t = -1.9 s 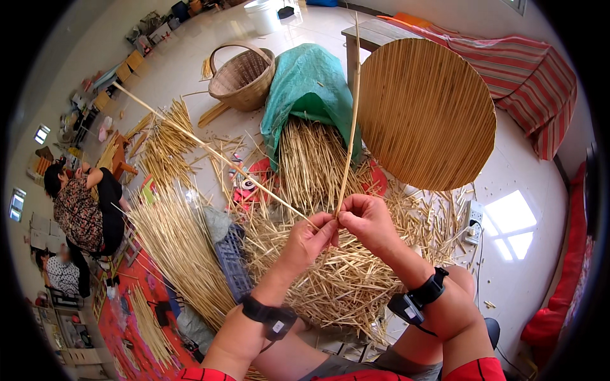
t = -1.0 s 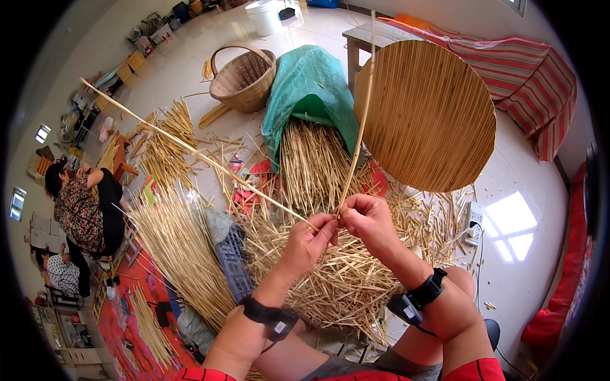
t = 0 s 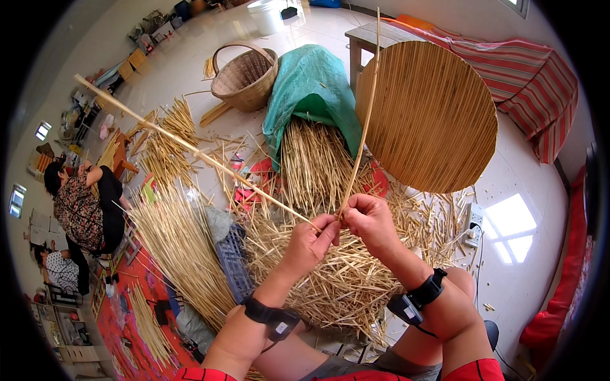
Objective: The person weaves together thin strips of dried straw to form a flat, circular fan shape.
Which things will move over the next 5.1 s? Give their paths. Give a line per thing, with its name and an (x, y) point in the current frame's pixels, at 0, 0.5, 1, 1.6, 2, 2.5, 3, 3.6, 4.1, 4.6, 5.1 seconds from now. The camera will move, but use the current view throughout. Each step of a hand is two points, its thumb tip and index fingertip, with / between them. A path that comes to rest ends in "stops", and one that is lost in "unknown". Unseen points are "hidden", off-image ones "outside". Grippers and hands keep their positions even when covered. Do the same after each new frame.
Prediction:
thin dried straw stalk: (365, 130) (365, 132) (367, 134) (366, 134) (362, 137) (357, 137) (344, 134) (342, 140) (372, 142) (331, 174) (349, 174)
long dried straw stalk with frayed sheath: (205, 157) (213, 140) (247, 157) (229, 143) (259, 154) (256, 159) (256, 160) (253, 158) (276, 150) (225, 162) (247, 159)
left hand: (337, 226)/(341, 228) (336, 225)/(338, 230) (338, 229)/(345, 237) (337, 223)/(343, 233) (332, 222)/(343, 235) (334, 224)/(340, 229) (334, 223)/(343, 228) (338, 227)/(347, 239) (345, 233)/(352, 246) (338, 223)/(339, 228) (340, 223)/(342, 226)
right hand: (345, 211)/(344, 215) (345, 208)/(346, 211) (346, 211)/(346, 217) (343, 214)/(343, 217) (341, 214)/(342, 217) (340, 216)/(339, 218) (340, 216)/(341, 219) (342, 221)/(343, 228) (361, 180)/(355, 187) (340, 207)/(336, 207) (342, 209)/(344, 213)

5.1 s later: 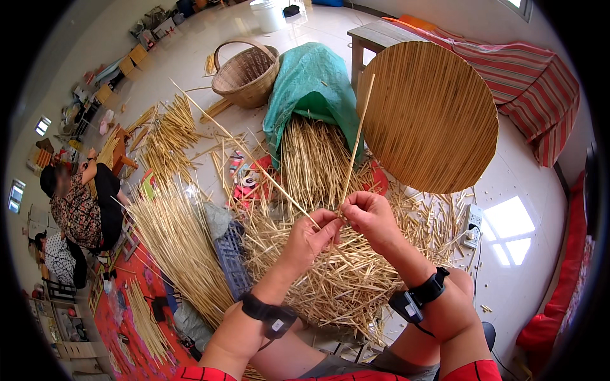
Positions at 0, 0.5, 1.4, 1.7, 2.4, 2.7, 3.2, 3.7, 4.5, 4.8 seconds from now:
long dried straw stalk with frayed sheath: (248, 154) (249, 145) (277, 143) (265, 131) (242, 136) (242, 138) (245, 151) (253, 150) (272, 146) (267, 148)
left hand: (340, 221)/(341, 224) (339, 224)/(340, 229) (340, 226)/(343, 230) (337, 224)/(339, 227) (336, 225)/(338, 227) (337, 226)/(338, 229) (336, 222)/(340, 229) (336, 222)/(341, 230) (334, 223)/(347, 235) (333, 221)/(346, 235)
right hand: (342, 207)/(344, 211) (343, 213)/(343, 216) (350, 201)/(349, 209) (343, 209)/(343, 214) (342, 214)/(344, 218) (340, 217)/(342, 220) (339, 215)/(340, 218) (343, 214)/(342, 218) (341, 214)/(343, 222) (361, 246)/(363, 243)

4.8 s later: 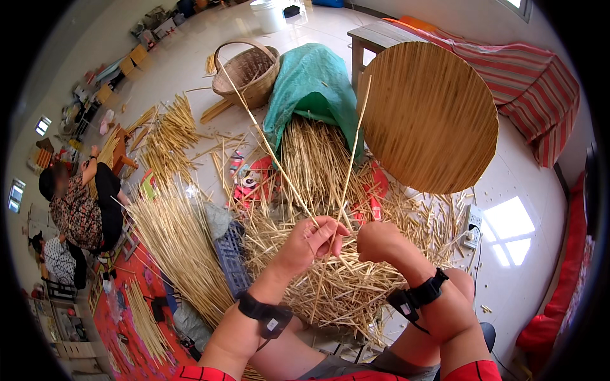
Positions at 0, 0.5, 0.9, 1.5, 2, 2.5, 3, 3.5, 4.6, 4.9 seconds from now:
thin dried straw stalk: (349, 171) (350, 174) (339, 166) (343, 186) (334, 214) (342, 213) (340, 212) (332, 214) (327, 217) (327, 219)
long dried straw stalk with frayed sheath: (269, 148) (274, 146) (258, 151) (226, 152) (200, 194) (234, 171) (219, 175) (225, 150) (245, 142) (249, 147)
left hand: (334, 221)/(347, 235) (334, 220)/(346, 235) (328, 216)/(337, 227) (329, 211)/(333, 209) (329, 216)/(333, 214) (340, 224)/(343, 226) (333, 214)/(334, 213) (326, 208)/(328, 207) (324, 217)/(323, 216) (322, 216)/(321, 215)
right hand: (361, 246)/(364, 244) (349, 207)/(347, 210) (359, 258)/(365, 254) (345, 212)/(345, 218) (341, 217)/(342, 217) (345, 215)/(346, 217) (342, 216)/(344, 218) (334, 223)/(337, 221) (330, 224)/(330, 224) (329, 222)/(325, 227)

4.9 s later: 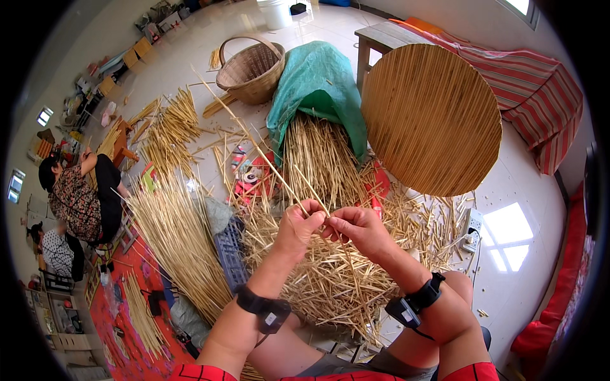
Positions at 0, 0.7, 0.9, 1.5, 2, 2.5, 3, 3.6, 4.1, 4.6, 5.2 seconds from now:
thin dried straw stalk: (330, 216) (332, 209) (331, 211) (329, 210) (363, 189) (360, 213) (374, 204) (376, 193) (375, 196) (377, 193) (397, 184)
long dried straw stalk with frayed sheath: (254, 142) (240, 134) (244, 140) (250, 140) (283, 131) (338, 140) (366, 131) (393, 118) (381, 118) (394, 118) (418, 115)
left hand: (325, 214)/(324, 213) (330, 208)/(332, 211) (325, 208)/(329, 212) (326, 206)/(328, 209) (333, 232)/(332, 225) (351, 243)/(355, 237) (345, 232)/(346, 233) (335, 217)/(337, 223) (341, 227)/(341, 230) (336, 218)/(339, 223) (323, 255)/(324, 253)
right hand: (332, 219)/(327, 225) (335, 216)/(335, 217) (335, 215)/(331, 219) (332, 217)/(329, 221) (361, 190)/(358, 193) (338, 214)/(339, 218) (355, 193)/(356, 200) (360, 189)/(354, 191) (356, 191)/(357, 196) (358, 188)/(358, 192) (383, 174)/(377, 181)

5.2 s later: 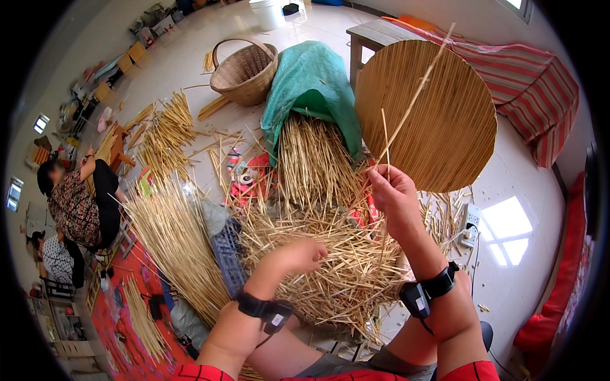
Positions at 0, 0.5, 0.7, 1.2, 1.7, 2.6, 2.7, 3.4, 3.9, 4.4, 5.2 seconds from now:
thin dried straw stalk: (389, 181) (343, 219) (358, 204) (353, 208) (355, 206) (366, 199) (367, 199) (370, 197) (372, 196) (378, 190) (353, 206)
long dried straw stalk with frayed sheath: (408, 111) (340, 120) (322, 138) (366, 126) (364, 130) (376, 129) (376, 130) (366, 129) (372, 130) (372, 132) (278, 138)
left hand: (319, 254)/(320, 252) (327, 211)/(328, 208) (322, 209)/(322, 210) (331, 219)/(327, 223) (332, 219)/(329, 223) (335, 222)/(331, 223) (335, 222)/(331, 224) (337, 224)/(333, 228) (337, 224)/(331, 228) (333, 221)/(336, 221) (316, 206)/(318, 204)
right hand: (375, 172)/(370, 179) (323, 223)/(323, 225) (336, 208)/(336, 209) (335, 211)/(334, 213) (337, 205)/(336, 209) (347, 199)/(340, 200) (347, 200)/(341, 201) (346, 201)/(342, 202) (346, 201)/(344, 202) (351, 188)/(350, 194) (325, 221)/(326, 218)

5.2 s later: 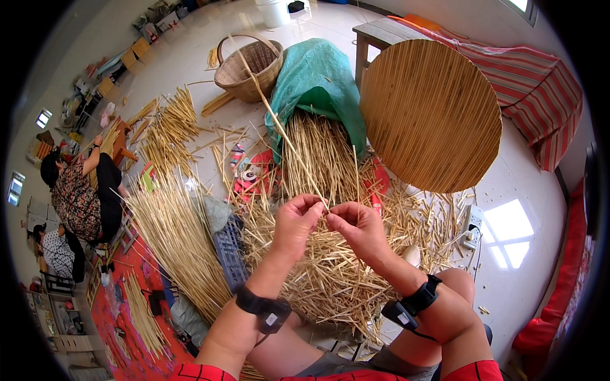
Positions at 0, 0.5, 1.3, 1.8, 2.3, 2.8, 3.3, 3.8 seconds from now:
long dried straw stalk with frayed sheath: (283, 133) (268, 131) (292, 128) (298, 131) (295, 131) (291, 128) (331, 119) (314, 129)
left hand: (320, 204)/(322, 202) (325, 211)/(325, 211) (323, 209)/(323, 207) (327, 204)/(329, 207) (322, 205)/(324, 204) (322, 206)/(322, 209) (320, 242)/(318, 237) (321, 204)/(322, 206)
right hand: (330, 219)/(331, 216) (332, 219)/(336, 217) (331, 215)/(329, 217) (335, 213)/(333, 215) (333, 212)/(327, 221) (331, 215)/(325, 224) (343, 204)/(335, 211) (336, 209)/(335, 211)

